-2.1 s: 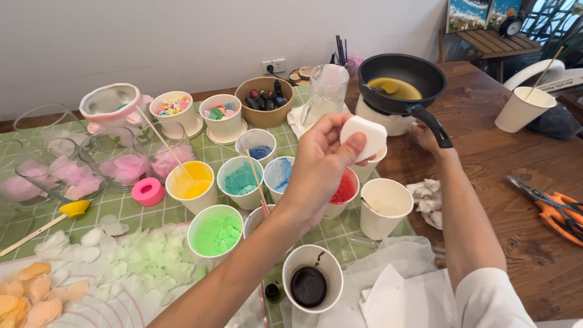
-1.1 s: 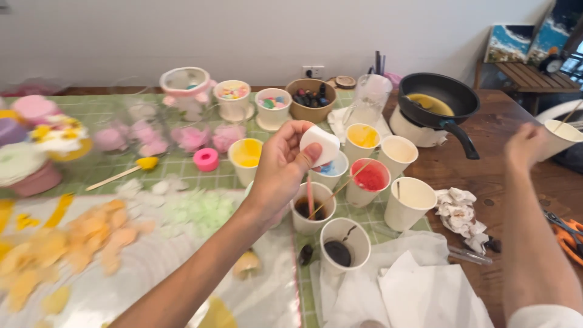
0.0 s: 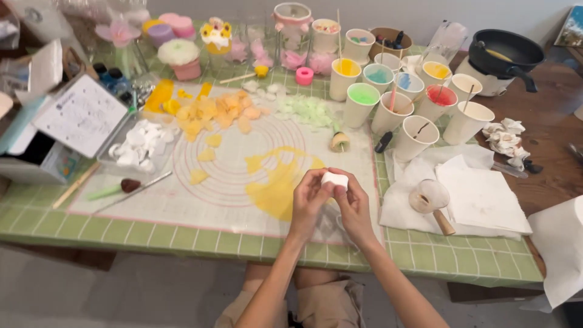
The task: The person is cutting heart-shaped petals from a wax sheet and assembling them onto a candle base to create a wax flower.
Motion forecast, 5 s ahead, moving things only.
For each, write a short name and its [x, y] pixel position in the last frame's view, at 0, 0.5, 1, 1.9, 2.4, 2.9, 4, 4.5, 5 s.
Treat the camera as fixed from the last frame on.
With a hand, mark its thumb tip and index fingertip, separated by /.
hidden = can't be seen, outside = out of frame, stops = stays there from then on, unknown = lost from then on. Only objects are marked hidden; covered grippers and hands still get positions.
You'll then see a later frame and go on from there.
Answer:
white silicone petal mold half: [334, 180] [321, 181] [345, 199] [358, 213] [346, 211] [332, 216] [319, 213] [320, 213] [316, 208]
white silicone petal mold half: hidden hidden hidden hidden [366, 216] [364, 217] [373, 243] [375, 238] [385, 231]
yellow wax petal: hidden hidden hidden hidden [362, 217] [358, 221] [342, 216] [344, 215] [344, 207]
left hand: [332, 186]/[330, 175] [317, 174]/[318, 177] [339, 191]/[340, 192] [356, 226]/[359, 200] [350, 218]/[339, 201] [354, 214]/[355, 204] [340, 210]/[337, 214] [341, 210]/[339, 213] [338, 205]/[336, 207]
right hand: [339, 186]/[331, 172] [322, 183]/[320, 175] [347, 202]/[342, 192] [381, 211]/[355, 204] [376, 216]/[357, 204] [375, 214]/[356, 205] [351, 228]/[355, 223] [354, 225]/[358, 218] [367, 217]/[369, 208]

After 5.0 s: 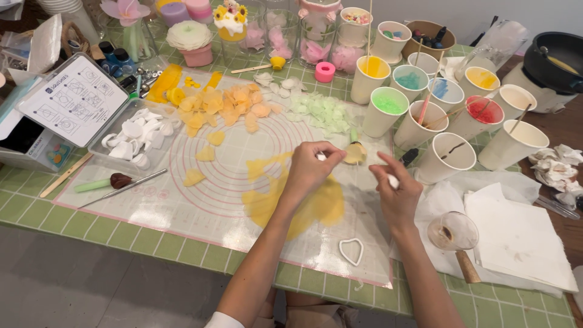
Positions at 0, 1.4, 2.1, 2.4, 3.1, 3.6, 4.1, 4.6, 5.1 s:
white silicone petal mold half: [322, 157] hidden hidden hidden [224, 201] [215, 194] stops
white silicone petal mold half: [393, 181] [399, 185] [394, 184] [389, 184] [380, 185] [380, 185] [375, 186] hidden hidden
yellow wax petal: [352, 156] hidden hidden [187, 161] [176, 166] stops
white heart-shaped cutter: [351, 251] [351, 251] [351, 251] [351, 251] [351, 251] [351, 251] [320, 229] [256, 206] [255, 206]
left hand: [345, 155]/[343, 157] [344, 167]/[343, 170] [276, 135]/[273, 134] [179, 162]/[175, 165] [227, 214]/[219, 194] [313, 242]/[310, 225] [325, 250]/[316, 223] [262, 223]/[252, 199] [259, 221]/[249, 197]
right hand: [375, 168]/[378, 158] [384, 167]/[380, 164] [380, 168]/[376, 164] [374, 168]/[370, 165] [363, 169]/[360, 167] [363, 171]/[360, 169] [357, 173]/[353, 168] [276, 217]/[272, 193] [261, 219]/[259, 197]

